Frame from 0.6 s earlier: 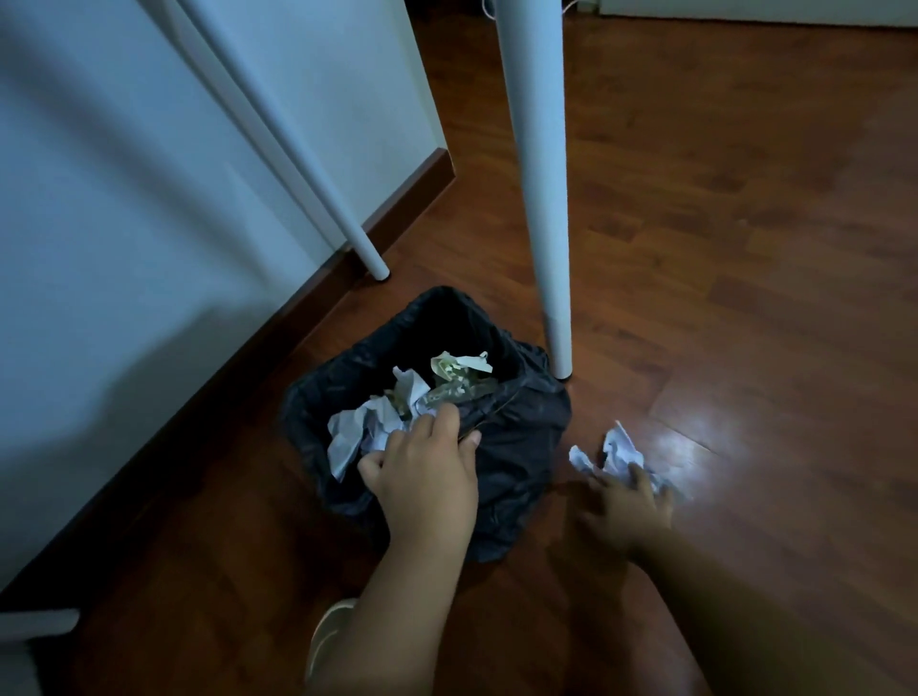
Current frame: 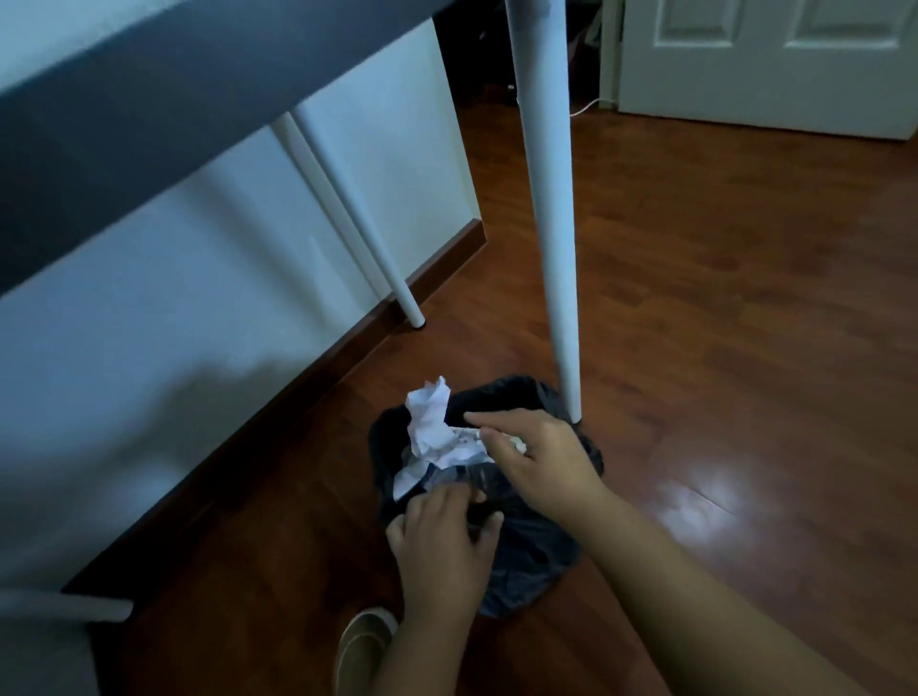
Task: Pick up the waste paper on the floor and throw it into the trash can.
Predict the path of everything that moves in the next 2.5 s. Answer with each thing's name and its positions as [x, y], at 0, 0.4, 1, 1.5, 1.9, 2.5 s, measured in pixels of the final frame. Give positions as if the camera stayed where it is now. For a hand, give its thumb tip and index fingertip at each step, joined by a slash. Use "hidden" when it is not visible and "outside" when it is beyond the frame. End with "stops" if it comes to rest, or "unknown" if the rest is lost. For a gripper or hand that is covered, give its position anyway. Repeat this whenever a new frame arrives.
crumpled white paper: [442, 433] [454, 449] [494, 480] [528, 613] outside hidden
trash can with black bag: [491, 488] [479, 499] [492, 503] [519, 625] outside hidden
left hand: [498, 507]/[484, 496] [405, 502]/[389, 476] [422, 545]/[396, 519] outside/[421, 627] outside unknown
right hand: [483, 427]/[464, 414] [490, 427]/[478, 390] [552, 430]/[550, 400] [647, 580]/[674, 609] outside unknown

